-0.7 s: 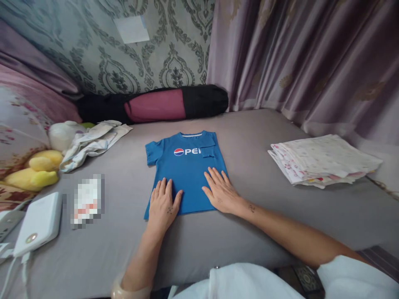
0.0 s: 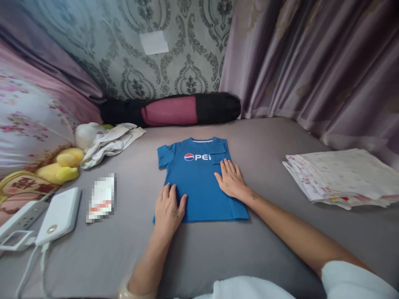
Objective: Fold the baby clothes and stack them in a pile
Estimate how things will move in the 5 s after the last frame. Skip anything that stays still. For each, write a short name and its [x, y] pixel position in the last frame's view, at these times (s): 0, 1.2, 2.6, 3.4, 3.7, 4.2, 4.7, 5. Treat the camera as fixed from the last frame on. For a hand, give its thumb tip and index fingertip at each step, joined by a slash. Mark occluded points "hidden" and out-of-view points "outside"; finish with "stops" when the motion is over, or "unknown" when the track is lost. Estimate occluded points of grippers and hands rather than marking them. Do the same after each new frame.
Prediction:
left hand: [184, 194]/[175, 185] [163, 192]/[161, 188] [164, 193]/[166, 192] [182, 195]/[181, 191] [178, 192]/[181, 190] [193, 203]/[188, 185] [196, 207]/[190, 186] [191, 200]/[189, 184]
right hand: [216, 173]/[222, 161] [192, 151]/[192, 149] [169, 149]/[167, 149] [195, 152]/[194, 148] [200, 151]/[198, 146] [176, 157]/[181, 149] [177, 149]/[181, 142] [179, 152]/[184, 144]

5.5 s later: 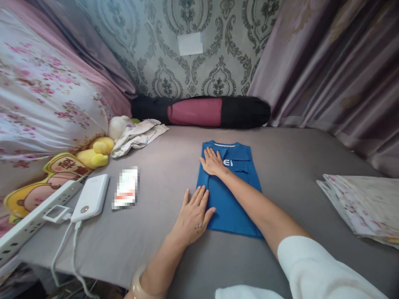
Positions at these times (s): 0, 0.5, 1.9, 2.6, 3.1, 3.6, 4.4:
left hand: [215, 210]/[212, 192] [208, 204]/[209, 193] stops
right hand: [201, 159]/[206, 151] [200, 167]/[202, 157] [224, 151]/[224, 149] [212, 156]/[208, 154] [203, 151]/[204, 148] [198, 151]/[205, 144] [200, 156]/[205, 149]

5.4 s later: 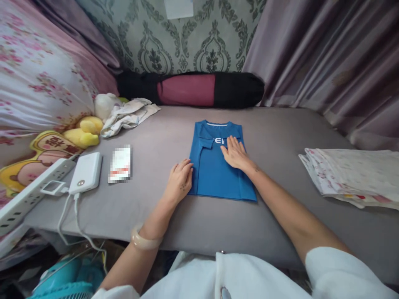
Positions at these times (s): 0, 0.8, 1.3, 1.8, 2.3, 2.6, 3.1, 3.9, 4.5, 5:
left hand: [191, 170]/[195, 166] [202, 184]/[197, 183] [198, 177]/[197, 180] [206, 180]/[201, 164] [205, 199]/[202, 181] [206, 202]/[202, 186] [197, 193]/[198, 194] [186, 185]/[194, 177] [194, 167]/[191, 169] [198, 172]/[197, 162]
right hand: [221, 146]/[227, 138] [237, 182]/[238, 178] [240, 180]/[236, 177] [231, 186]/[234, 170] [234, 198]/[236, 179] [232, 199]/[234, 183] [234, 200]/[231, 187] [249, 188]/[239, 181] [246, 174]/[244, 172] [245, 175]/[242, 167]

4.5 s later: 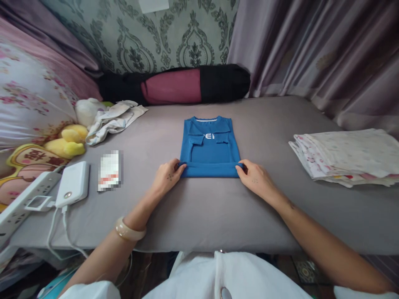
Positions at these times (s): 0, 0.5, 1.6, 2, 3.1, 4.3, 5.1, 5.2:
blue Pepsi baby T-shirt: [209, 150] [210, 149] [210, 149] [210, 149] [210, 149] [210, 146] [213, 161] [213, 160]
left hand: [185, 165]/[182, 168] [189, 170]/[188, 160] [202, 183]/[206, 170] [198, 176]/[198, 162] [198, 177]/[196, 169] [182, 171]/[193, 163] [186, 170]/[186, 172] [186, 162]/[185, 166]
right hand: [238, 167]/[236, 165] [236, 168]/[234, 160] [216, 185]/[210, 170] [220, 179]/[217, 164] [227, 170]/[226, 158] [243, 169]/[228, 161] [243, 172]/[241, 175] [241, 164]/[242, 169]

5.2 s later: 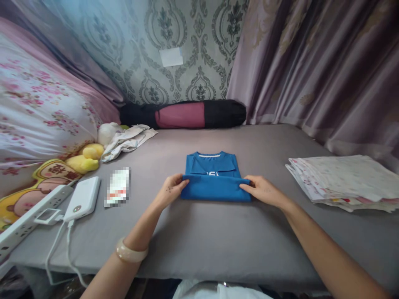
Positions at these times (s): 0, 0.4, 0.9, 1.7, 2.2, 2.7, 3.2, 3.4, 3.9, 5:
blue Pepsi baby T-shirt: [214, 179] [215, 170] [212, 165] stops
left hand: [190, 180]/[189, 184] [190, 159]/[191, 162] [191, 153]/[191, 154] [191, 154]/[189, 154] [210, 165]/[206, 158] [211, 161]/[207, 158] [210, 160]/[209, 154] [209, 158]/[205, 151] [207, 159]/[202, 152] [203, 158]/[195, 153]
right hand: [240, 184]/[242, 189] [236, 160]/[236, 163] [233, 153]/[233, 155] [233, 152]/[235, 153] [213, 165]/[214, 156] [214, 161]/[214, 155] [213, 161]/[212, 154] [215, 160]/[214, 153] [217, 160]/[217, 153] [223, 159]/[229, 153]

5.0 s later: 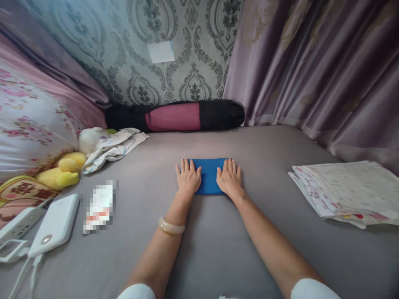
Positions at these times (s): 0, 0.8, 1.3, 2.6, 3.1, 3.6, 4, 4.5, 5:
left hand: [199, 168]/[190, 161] [206, 173]/[198, 165] [186, 179]/[183, 171] [173, 182]/[178, 174] [186, 184]/[189, 173] [197, 189]/[196, 176] [198, 190]/[196, 178] [195, 189]/[196, 178] [195, 170]/[194, 163]
right hand: [221, 168]/[228, 160] [212, 174]/[217, 164] [195, 170]/[199, 160] [178, 177]/[182, 166] [192, 171]/[194, 161] [197, 172]/[199, 162] [210, 171]/[213, 162] [215, 170]/[217, 161] [221, 167]/[225, 163]

